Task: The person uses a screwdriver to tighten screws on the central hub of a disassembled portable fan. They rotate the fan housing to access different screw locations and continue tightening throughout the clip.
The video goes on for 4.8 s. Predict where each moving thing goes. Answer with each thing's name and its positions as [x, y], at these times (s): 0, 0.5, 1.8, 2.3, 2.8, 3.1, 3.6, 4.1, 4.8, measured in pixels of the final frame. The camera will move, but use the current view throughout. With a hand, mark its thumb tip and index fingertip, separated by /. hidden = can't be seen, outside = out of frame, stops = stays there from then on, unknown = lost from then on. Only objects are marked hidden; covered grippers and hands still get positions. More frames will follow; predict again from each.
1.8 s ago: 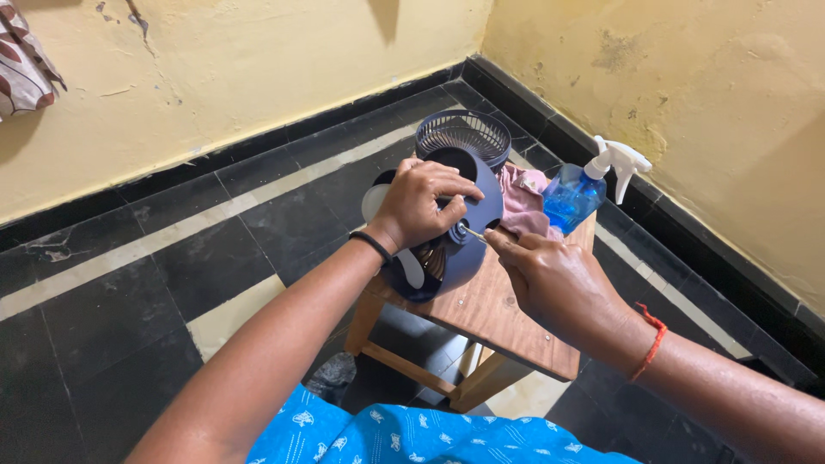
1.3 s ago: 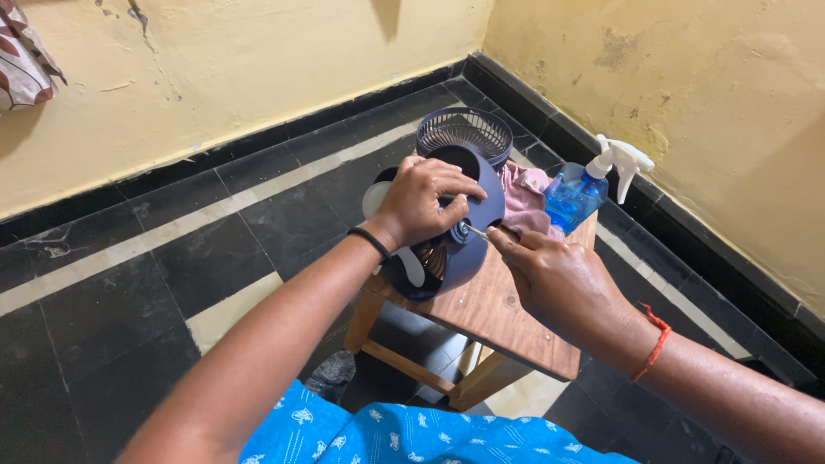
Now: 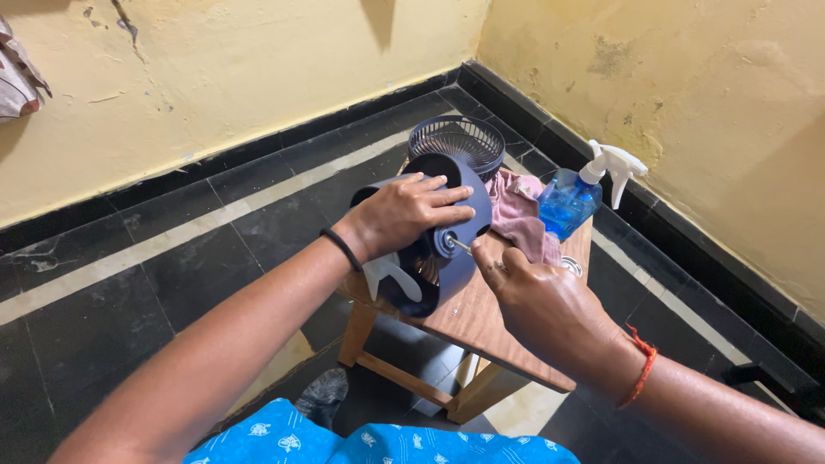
right hand: [513, 292]/[478, 239] [492, 266]/[476, 261] [491, 277]/[481, 262] [509, 293]/[476, 253] [504, 288]/[479, 246] [512, 296]/[480, 251] [523, 291]/[476, 242] [500, 289]/[486, 262] [490, 285]/[485, 278]

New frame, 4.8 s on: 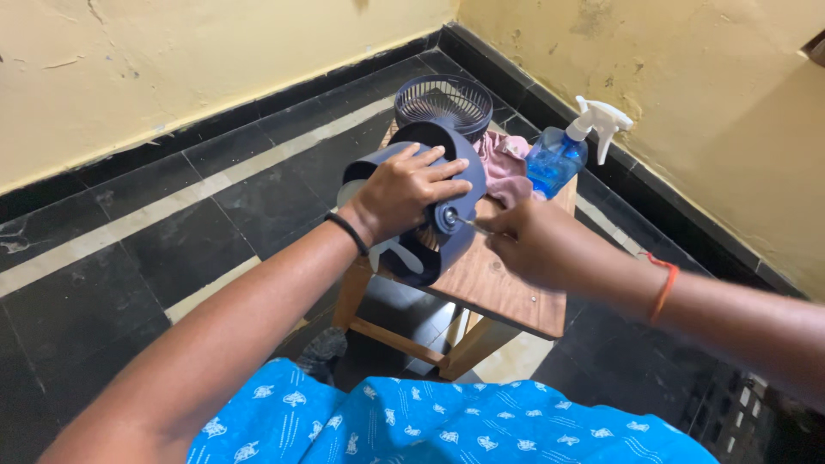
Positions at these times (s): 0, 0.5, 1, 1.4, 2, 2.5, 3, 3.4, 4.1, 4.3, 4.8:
small metal screwdriver: [487, 231] [499, 235] [479, 231] [484, 229] [479, 232] [480, 229] [484, 230] [483, 227] [478, 221] [479, 218] [467, 214]
right hand: [491, 247]/[485, 241] [498, 241]/[484, 233] [508, 251]/[495, 215] [520, 257]/[493, 217] [497, 245]/[477, 212] [518, 257]/[474, 206] [521, 257]/[479, 208] [518, 257]/[477, 207] [508, 243]/[488, 226] [510, 238]/[501, 226] [483, 228]/[479, 220]

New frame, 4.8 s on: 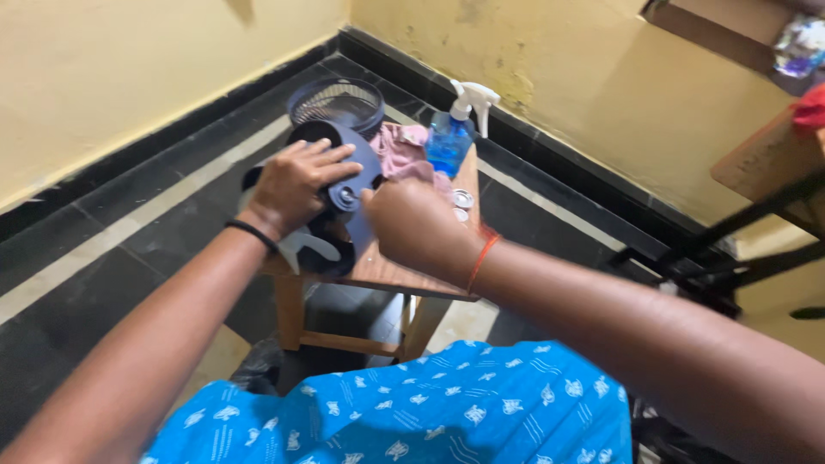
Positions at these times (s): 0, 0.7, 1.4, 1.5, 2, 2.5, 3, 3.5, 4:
small metal screwdriver: [365, 201] [356, 206] [354, 202] [359, 204] [373, 207] [378, 215] [378, 218] [401, 231] [385, 225]
left hand: [326, 187]/[356, 169] [329, 187]/[355, 169] [340, 186]/[359, 170] [347, 187]/[360, 168] [331, 190]/[359, 172] [349, 202]/[365, 181] [348, 200]/[367, 185] [351, 207]/[374, 195] [358, 208]/[370, 190]
right hand: [382, 211]/[378, 205] [377, 217]/[382, 218] [370, 226]/[375, 225] [380, 229]/[385, 227] [387, 220]/[379, 219] [401, 237]/[390, 228] [412, 230]/[388, 208] [418, 229]/[407, 220] [419, 236]/[384, 212]

